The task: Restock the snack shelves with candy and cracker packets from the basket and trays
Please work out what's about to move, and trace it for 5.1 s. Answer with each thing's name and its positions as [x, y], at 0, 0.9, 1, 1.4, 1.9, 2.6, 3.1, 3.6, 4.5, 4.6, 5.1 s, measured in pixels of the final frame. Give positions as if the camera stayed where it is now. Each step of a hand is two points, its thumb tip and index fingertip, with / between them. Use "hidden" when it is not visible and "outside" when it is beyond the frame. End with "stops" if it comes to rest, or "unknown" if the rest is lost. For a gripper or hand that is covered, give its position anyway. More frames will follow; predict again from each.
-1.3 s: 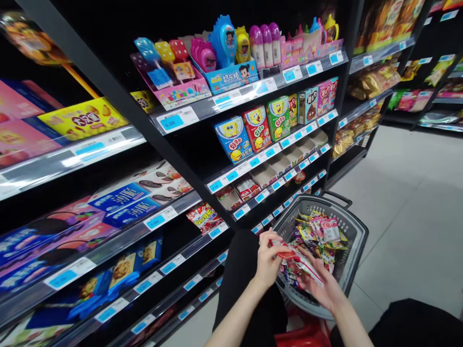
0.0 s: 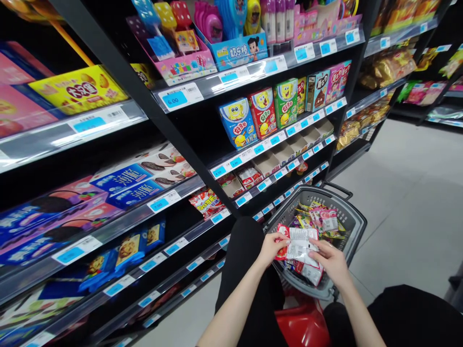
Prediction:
red and white candy packet: [297, 245] [298, 245] [298, 246] [304, 235] [304, 250] [303, 247] [301, 243] [306, 259] [308, 265] [308, 264] hidden
left hand: [292, 242]/[289, 242] [291, 241]/[285, 241] [291, 242]/[283, 241] [285, 242]/[290, 236] [288, 242]/[288, 248] [294, 247]/[289, 234] [287, 240]/[290, 242] [257, 183]/[255, 180] [255, 175]/[251, 174] [255, 171]/[251, 169] [242, 171]/[244, 173]
right hand: [309, 252]/[308, 241] [311, 243]/[313, 248] [311, 244]/[314, 244] [322, 246]/[317, 241] [320, 242]/[322, 253] [319, 248]/[319, 238] [323, 244]/[317, 244] [309, 256]/[311, 259] [303, 274]/[305, 274] [304, 274]/[306, 274] [299, 255]/[299, 256]

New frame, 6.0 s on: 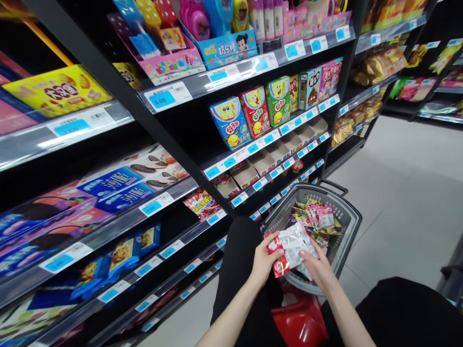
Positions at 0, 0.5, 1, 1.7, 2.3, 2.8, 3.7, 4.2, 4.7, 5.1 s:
red and white candy packet: [289, 249] [290, 250] [291, 250] [295, 254] [292, 249] [296, 252] [290, 253] [306, 260] [310, 268] [304, 267]
left hand: [286, 251]/[280, 234] [281, 248]/[280, 246] [281, 248]/[279, 250] [284, 249]/[282, 249] [279, 251]/[282, 245] [285, 258]/[277, 270] [281, 252]/[277, 232] [251, 198]/[248, 188] [238, 167]/[234, 164] [240, 188]/[242, 189]
right hand: [303, 248]/[301, 232] [307, 253]/[305, 248] [309, 243]/[310, 249] [308, 245]/[309, 243] [303, 250]/[300, 242] [313, 244]/[312, 251] [309, 246]/[306, 237] [310, 255]/[310, 251] [309, 257]/[311, 258] [298, 255]/[299, 258]

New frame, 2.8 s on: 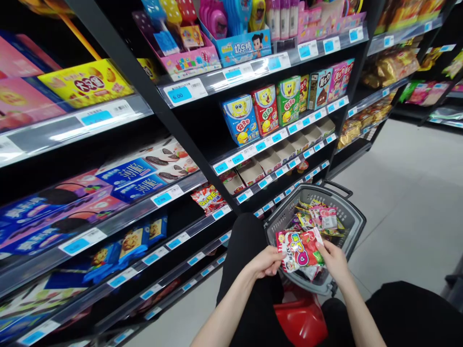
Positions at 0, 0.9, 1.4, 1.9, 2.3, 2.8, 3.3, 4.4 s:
red and white candy packet: [300, 250] [294, 250] [309, 259] [312, 267] [306, 266] hidden hidden hidden
red and white candy packet: hidden hidden hidden hidden [243, 187] [294, 238] [296, 241] [294, 243]
left hand: [289, 254]/[280, 266] [285, 248]/[281, 229] [256, 195]/[254, 185] [245, 164]/[241, 161] [246, 185]/[248, 186] [288, 242]/[293, 241] [282, 248]/[292, 230] [289, 240]/[286, 239]
right hand: [317, 243]/[315, 250] [313, 244]/[310, 236] [313, 254]/[312, 250] [311, 256]/[313, 258] [300, 253]/[301, 256] [317, 242]/[310, 226] [313, 247]/[310, 231] [308, 244]/[305, 245]

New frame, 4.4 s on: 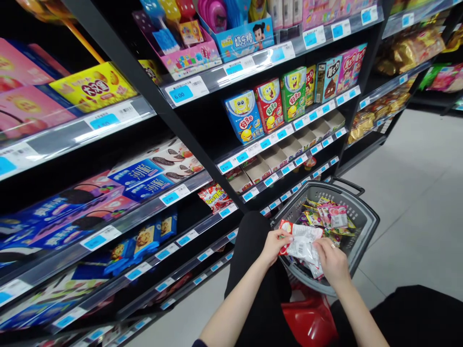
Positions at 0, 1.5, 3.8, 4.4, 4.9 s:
red and white candy packet: [300, 242] [312, 248] [313, 257] hidden hidden
red and white candy packet: hidden hidden [253, 163] [292, 237] [305, 242]
left hand: [295, 239]/[292, 238] [298, 245]/[296, 253] [249, 158]/[247, 156] [284, 234]/[283, 231] [299, 247]/[299, 239]
right hand: [315, 244]/[312, 245] [326, 242]/[335, 255] [312, 267]/[313, 267] [313, 244]/[315, 225] [322, 245]/[321, 242]

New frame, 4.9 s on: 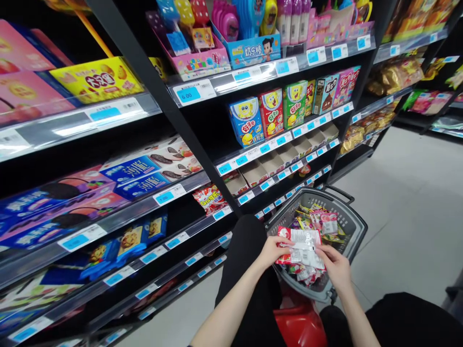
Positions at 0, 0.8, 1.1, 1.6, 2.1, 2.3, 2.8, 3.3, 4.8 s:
red and white candy packet: [300, 248] [300, 254] [307, 241] [303, 246] [306, 240] [304, 249] [303, 243] [297, 241] hidden
left hand: [294, 252]/[294, 244] [293, 249]/[289, 241] [288, 243]/[290, 241] [289, 239]/[289, 246] [286, 230]/[290, 241] [288, 233]/[292, 240] [289, 241]/[288, 236] [283, 235]/[286, 231] unknown
right hand: [316, 251]/[315, 248] [316, 250]/[320, 249] [327, 248]/[322, 245] [320, 244]/[324, 257] [324, 243]/[323, 251] [327, 246]/[323, 247] [317, 252]/[318, 252] [318, 251]/[315, 249] unknown

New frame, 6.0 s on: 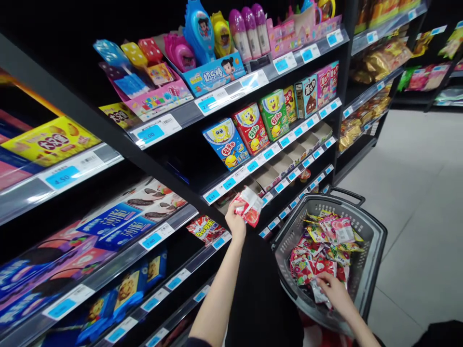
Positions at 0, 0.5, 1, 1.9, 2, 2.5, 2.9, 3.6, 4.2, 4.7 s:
red and white candy packet: [248, 206] [293, 282] [310, 277] [310, 278] [312, 278] [311, 277] [315, 274] [318, 274] [320, 274] [317, 278]
left hand: [245, 201]/[246, 201] [290, 267]/[286, 268] [304, 291]/[302, 263] [301, 272]/[300, 269] [302, 272]/[300, 272] [301, 269]/[294, 270] [295, 272]/[301, 264] [301, 265]/[300, 278] [301, 269]/[297, 286] [302, 278]/[300, 256]
right hand: [320, 283]/[319, 286] [322, 296]/[318, 255] [328, 289]/[324, 266] [327, 288]/[321, 276] [329, 284]/[323, 278] [329, 276]/[339, 286] [341, 277]/[336, 270] [341, 262]/[344, 277] [340, 273]/[344, 280] [340, 279]/[340, 264]

